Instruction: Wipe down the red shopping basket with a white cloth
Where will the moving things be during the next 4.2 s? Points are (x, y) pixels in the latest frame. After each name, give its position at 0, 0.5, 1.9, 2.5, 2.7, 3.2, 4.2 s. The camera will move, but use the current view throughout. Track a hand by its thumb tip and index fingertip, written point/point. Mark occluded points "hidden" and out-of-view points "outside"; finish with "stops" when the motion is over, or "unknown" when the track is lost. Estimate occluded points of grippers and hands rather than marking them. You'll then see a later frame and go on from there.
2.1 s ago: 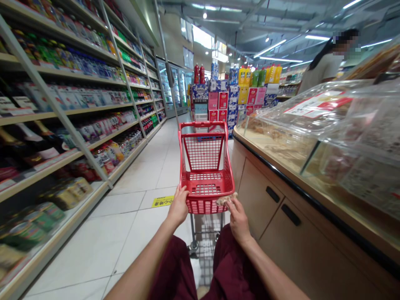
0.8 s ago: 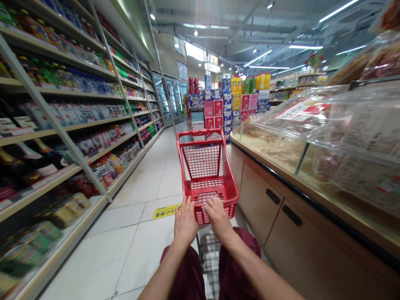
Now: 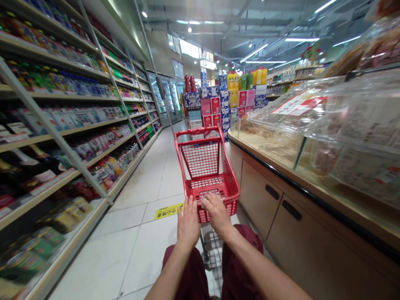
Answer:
white cloth: (206, 199) (216, 195) (228, 192) (211, 199) (208, 195) (213, 197) (205, 201)
left hand: (192, 218)/(195, 200) (190, 218)/(194, 199) (190, 220)/(193, 198) (209, 202)/(206, 197) (206, 200)/(202, 199) (209, 217)/(214, 206) (201, 205)/(205, 204)
right hand: (211, 204)/(205, 200) (213, 201)/(207, 195) (228, 200)/(221, 193) (217, 195)/(214, 190) (212, 199)/(212, 191) (213, 197)/(209, 195) (210, 206)/(204, 194)

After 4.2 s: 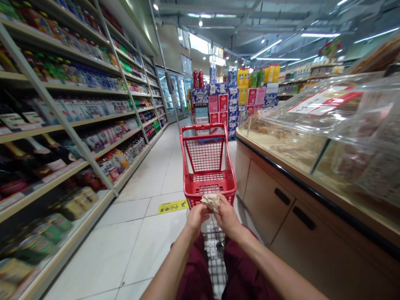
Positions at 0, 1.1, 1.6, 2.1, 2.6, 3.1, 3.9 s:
white cloth: (211, 202) (229, 188) (207, 203) (232, 216) (202, 211) (205, 200) (211, 201)
left hand: (206, 205)/(211, 204) (195, 210)/(200, 195) (193, 210)/(199, 195) (191, 209)/(197, 196) (191, 208)/(197, 195) (192, 206)/(198, 196) (198, 211)/(199, 195)
right hand: (216, 207)/(210, 194) (227, 198)/(220, 190) (219, 202)/(210, 195) (233, 217)/(225, 209) (208, 218)/(200, 212) (212, 204)/(204, 196) (218, 200)/(212, 192)

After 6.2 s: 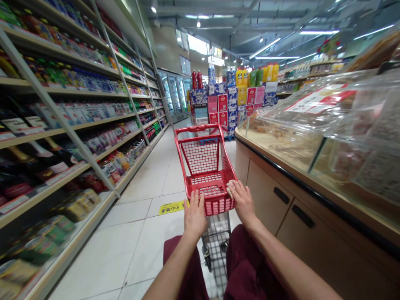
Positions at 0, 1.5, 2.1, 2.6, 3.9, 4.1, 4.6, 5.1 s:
red shopping cart: (205, 171) (205, 172) (205, 171) (205, 171) (201, 169) (197, 168) (192, 171) (192, 173)
white cloth: (231, 187) (231, 189) (216, 199) (210, 198) (234, 184) (224, 190) (228, 178) (216, 178)
left hand: (200, 215)/(202, 194) (201, 216)/(201, 195) (203, 216)/(202, 195) (201, 217)/(201, 195) (207, 196)/(210, 182) (210, 195)/(213, 181) (195, 188)/(197, 174) (188, 188)/(187, 173)
right hand: (228, 196)/(222, 188) (229, 199)/(221, 191) (223, 201)/(216, 194) (220, 203)/(212, 198) (236, 191)/(229, 185) (232, 196)/(225, 188) (237, 186)/(229, 177) unknown

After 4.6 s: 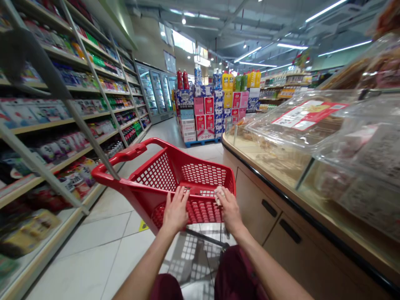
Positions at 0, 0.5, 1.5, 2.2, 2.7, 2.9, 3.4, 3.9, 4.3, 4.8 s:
red shopping cart: (178, 188) (178, 193) (180, 197) (179, 196) (183, 191) (183, 188) (180, 190) (179, 191) (181, 193) (182, 194)
white cloth: (219, 195) (206, 196) (176, 198) (191, 194) (204, 187) (204, 186) (236, 191) (233, 202) (218, 208) (202, 220)
left hand: (182, 209)/(184, 191) (173, 211)/(172, 192) (150, 217)/(154, 195) (121, 208)/(116, 185) (173, 203)/(178, 186) (175, 202)/(180, 188) (182, 211)/(184, 192) (178, 213)/(179, 192) (173, 215)/(175, 195) (165, 217)/(169, 195)

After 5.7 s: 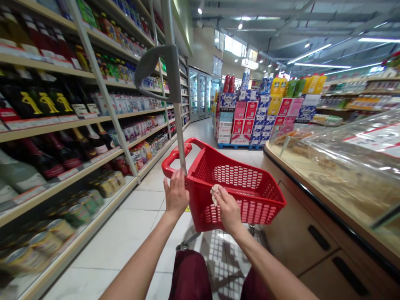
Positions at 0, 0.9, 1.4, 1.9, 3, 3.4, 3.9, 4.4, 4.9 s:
white cloth: (214, 194) (205, 183) (213, 183) (253, 193) (258, 198) (250, 197) (260, 194) (255, 192) (230, 187)
left hand: (184, 191)/(186, 174) (189, 189)/(196, 174) (189, 181)/(195, 174) (212, 196)/(216, 184) (221, 205)/(223, 188) (221, 204)/(225, 188) (216, 203)/(220, 187) (208, 200)/(210, 183) (176, 185)/(179, 169)
right hand: (220, 208)/(213, 200) (207, 183)/(203, 177) (217, 188)/(213, 181) (255, 199)/(245, 190) (270, 205)/(261, 194) (262, 203)/(253, 192) (262, 202)/(251, 189) (257, 200)/(248, 187) (234, 192)/(227, 181)

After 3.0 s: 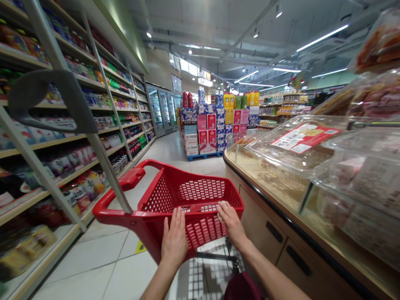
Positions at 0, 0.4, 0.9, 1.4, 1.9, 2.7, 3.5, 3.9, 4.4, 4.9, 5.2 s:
red shopping cart: (178, 213) (179, 213) (183, 211) (185, 213) (185, 215) (187, 206) (188, 214) (187, 216) (188, 213) (189, 208) (187, 206)
white cloth: (221, 212) (212, 213) (222, 207) (217, 207) (190, 210) (167, 204) (137, 205) (130, 179) (140, 208) (153, 218) (154, 217)
left hand: (181, 236)/(183, 213) (181, 235)/(184, 213) (174, 236)/(179, 214) (163, 236)/(166, 213) (113, 234)/(118, 208) (143, 229)/(137, 203) (132, 234)/(139, 207) stops
right hand: (232, 216)/(223, 206) (224, 217)/(214, 208) (224, 216)/(213, 205) (220, 215)/(209, 203) (194, 214)/(186, 204) (175, 211)/(168, 201) (142, 213)/(133, 210) (138, 194)/(127, 192) (144, 209)/(132, 207) (160, 234)/(151, 231) (162, 234)/(152, 228)

